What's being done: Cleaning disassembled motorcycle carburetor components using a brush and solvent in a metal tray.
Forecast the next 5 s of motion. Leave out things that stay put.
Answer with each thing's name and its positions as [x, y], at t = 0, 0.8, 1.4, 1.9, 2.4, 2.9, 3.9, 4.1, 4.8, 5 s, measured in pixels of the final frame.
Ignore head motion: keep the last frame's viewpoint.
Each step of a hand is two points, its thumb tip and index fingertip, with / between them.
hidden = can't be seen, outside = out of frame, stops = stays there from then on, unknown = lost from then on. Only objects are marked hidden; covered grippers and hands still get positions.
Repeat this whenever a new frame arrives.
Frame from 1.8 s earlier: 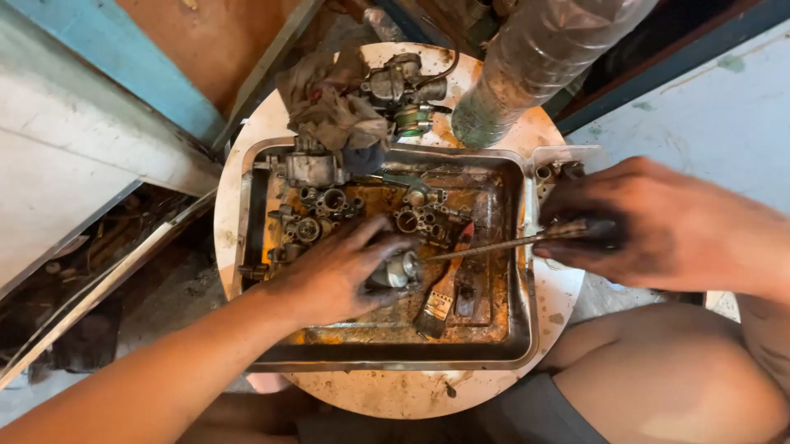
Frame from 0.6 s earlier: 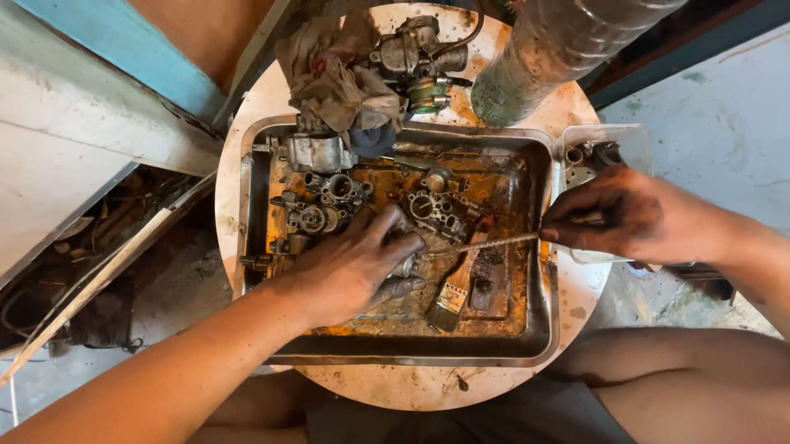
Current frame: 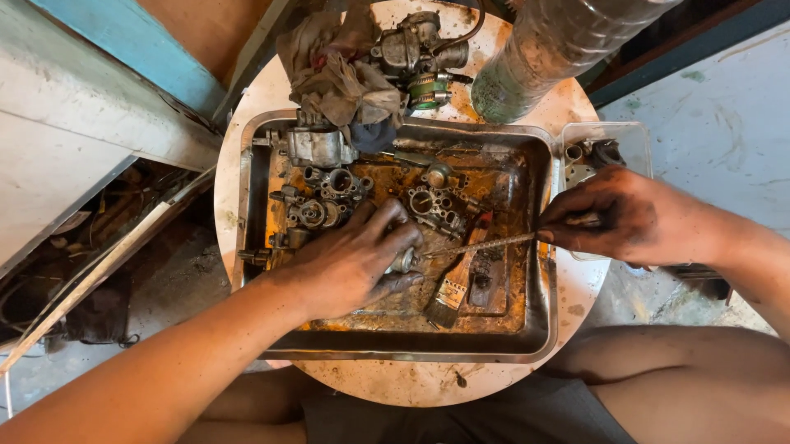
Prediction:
long screwdriver with dark wooden handle: [518, 238] [518, 255] [527, 253] [534, 255] [535, 246] [533, 264] [497, 262] [461, 264] [340, 168] [321, 147]
small carburetor body with round silver neck: [400, 260] [401, 261] [401, 259] [400, 258] [400, 257] [398, 258] [376, 269] [363, 275] [308, 262] [323, 258]
left hand: [382, 290]/[418, 226] [348, 285]/[415, 225] [371, 288]/[414, 218] [384, 290]/[409, 220] [383, 291]/[410, 219] [383, 290]/[414, 229] [337, 267]/[400, 224] [351, 271]/[418, 233] [321, 238]/[346, 223] [334, 232]/[354, 225]
right hand: [547, 241]/[530, 234] [544, 267]/[537, 254] [559, 220]/[539, 241] [551, 279]/[547, 244] [569, 250]/[545, 233] [562, 257]/[580, 275] [511, 303]/[524, 254] [462, 283]/[472, 259] [332, 163]/[369, 81] [312, 150]/[310, 61]

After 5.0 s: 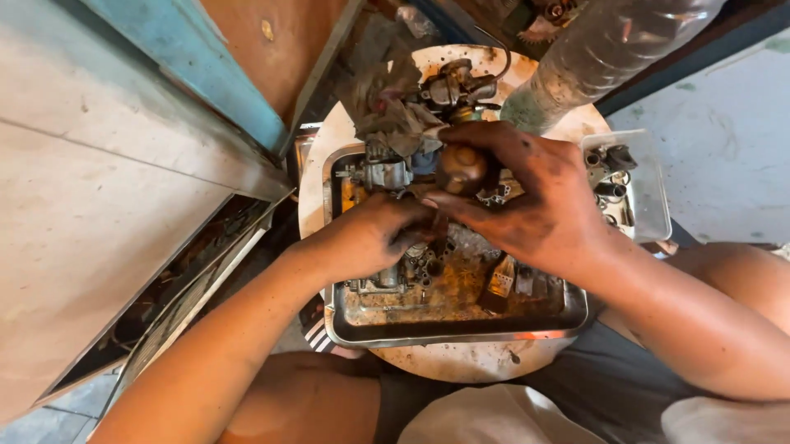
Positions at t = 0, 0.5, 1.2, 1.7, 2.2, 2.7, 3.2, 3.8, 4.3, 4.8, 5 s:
long screwdriver with dark wooden handle: [453, 185] [446, 190] [443, 190] [441, 197] [436, 201] [432, 204] [452, 211] [435, 211] [436, 208] [442, 209] [445, 222]
left hand: [428, 239]/[443, 233] [416, 236]/[425, 233] [415, 244]/[428, 236] [426, 243]/[442, 234] [420, 247]/[427, 244] [434, 240]/[444, 234] [445, 242]/[449, 236] [451, 247]/[447, 225] [444, 242]/[448, 225] [442, 247]/[441, 244] [443, 254]/[455, 245]
right hand: [440, 186]/[453, 139] [424, 212]/[444, 154] [425, 218]/[446, 159] [442, 227]/[439, 167] [457, 247]/[430, 234] [473, 221]/[451, 205] [471, 258]/[450, 218] [464, 241]/[446, 193] [459, 242]/[442, 210] [463, 241]/[441, 210] [480, 262]/[447, 239]

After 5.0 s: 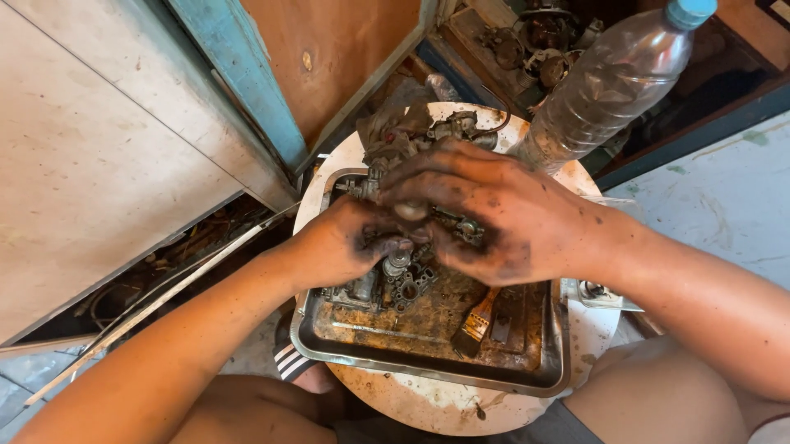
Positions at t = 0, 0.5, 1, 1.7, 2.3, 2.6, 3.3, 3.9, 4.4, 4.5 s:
long screwdriver with dark wooden handle: [411, 212] [413, 209] [414, 205] [498, 251] [476, 301] [474, 301] [469, 311] stops
left hand: [409, 250]/[419, 240] [402, 245]/[414, 236] [399, 247]/[402, 246] [405, 271]/[411, 252] [407, 268]/[428, 238] [395, 275]/[416, 250] [381, 348]/[386, 358] [357, 312]/[374, 298] [365, 296]/[374, 279] [368, 296]/[375, 280]
right hand: [429, 240]/[394, 197] [407, 238]/[391, 191] [407, 253]/[398, 181] [530, 274]/[529, 234] [531, 311]/[504, 280] [533, 303]/[493, 281] [468, 283]/[444, 265] [417, 284]/[406, 256] [413, 277]/[399, 243] [411, 277]/[401, 239]

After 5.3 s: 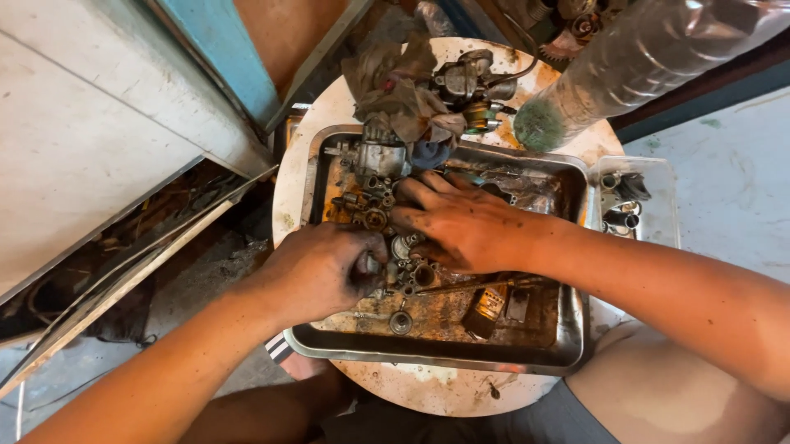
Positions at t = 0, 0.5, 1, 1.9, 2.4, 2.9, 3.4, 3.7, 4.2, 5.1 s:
tiny brass carburetor jet: hidden hidden [461, 219] [507, 137] [502, 158] [467, 208] [464, 180] [467, 179] [470, 181] hidden
left hand: [375, 289]/[378, 270] [365, 283]/[377, 262] [433, 251]/[449, 217] [485, 156]/[490, 148] [481, 174]/[486, 172] [451, 225]/[445, 210] [454, 215]/[443, 204] [455, 218]/[439, 209] [460, 210]/[439, 209] [451, 219]/[439, 207]
right hand: [413, 255]/[386, 219] [469, 220]/[468, 214] [479, 221]/[470, 212] [583, 188]/[576, 162] [562, 183]/[546, 181] [559, 173]/[531, 177] [569, 198]/[534, 158] [553, 195]/[528, 147] [535, 198]/[519, 150] [539, 165]/[525, 130]

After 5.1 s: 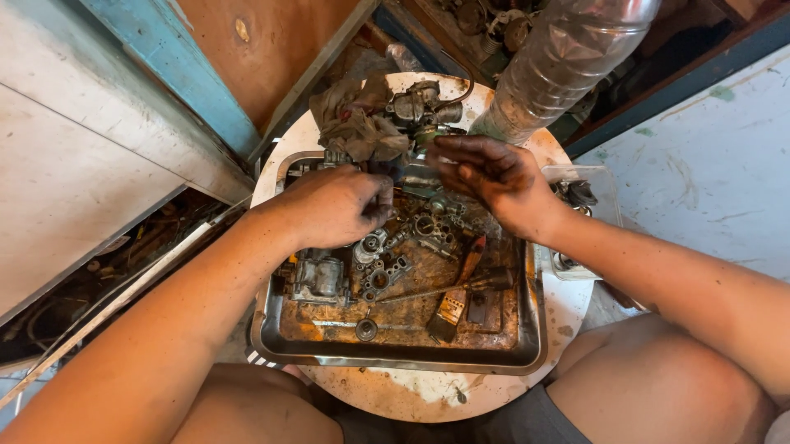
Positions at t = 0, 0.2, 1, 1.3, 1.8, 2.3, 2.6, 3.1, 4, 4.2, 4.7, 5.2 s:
tiny brass carburetor jet: hidden hidden hidden hidden [450, 197] [444, 180] [441, 174] [437, 169] [429, 166] [430, 165] [428, 163] [430, 172]
left hand: [380, 222]/[375, 214] [379, 223]/[374, 213] [374, 224]/[379, 216] [370, 212]/[377, 201] [436, 216]/[436, 196] [429, 204]/[427, 179] [431, 188]/[423, 176] [426, 182]/[413, 176] [420, 182]/[412, 172] [417, 182]/[412, 172] [417, 179]/[408, 172] [415, 190]/[414, 181]
right hand: [453, 171]/[436, 143] [458, 192]/[434, 149] [492, 221]/[433, 128] [550, 133]/[436, 116] [549, 140]/[431, 124] [500, 241]/[430, 162] [467, 240]/[428, 168] [465, 203]/[443, 146] [454, 203]/[436, 134] [448, 205]/[441, 147] [467, 206]/[449, 126] [491, 178]/[435, 126]

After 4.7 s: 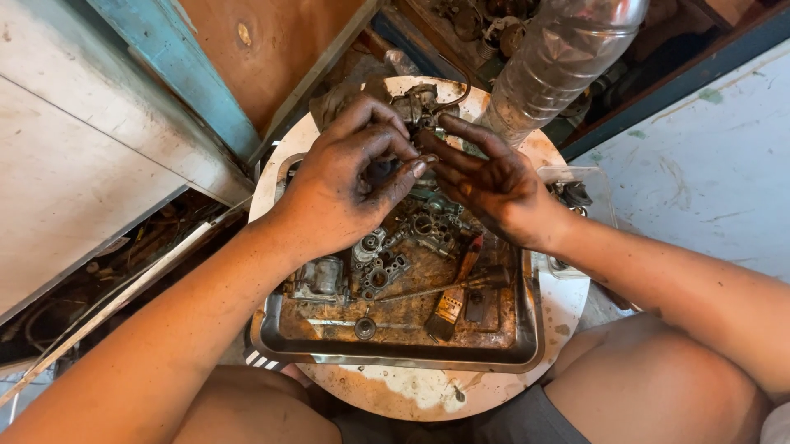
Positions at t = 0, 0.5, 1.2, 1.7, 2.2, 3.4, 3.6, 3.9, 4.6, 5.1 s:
tiny brass carburetor jet: [427, 159] [429, 167] [397, 170] hidden hidden hidden hidden hidden hidden hidden
clear plastic bottle with blue cap: [563, 62] [563, 62] [563, 62] [549, 72] [503, 114] [490, 113] [488, 112] [493, 109] [485, 118] [485, 124]
left hand: [416, 175]/[408, 167] [414, 186]/[414, 176] [392, 183]/[387, 169] [372, 210]/[386, 209] [350, 222]/[363, 230] [354, 225]/[365, 226] [353, 225]/[366, 227] [352, 231]/[365, 228] [359, 252]/[371, 229] [343, 257]/[353, 242]
right hand: [464, 203]/[447, 124] [488, 174]/[433, 124] [545, 104]/[631, 27] [510, 133]/[607, 35] [507, 179]/[452, 132] [494, 166]/[429, 138] [494, 165]/[429, 139] [501, 177]/[438, 132] [487, 171]/[449, 112] [486, 193]/[430, 142]

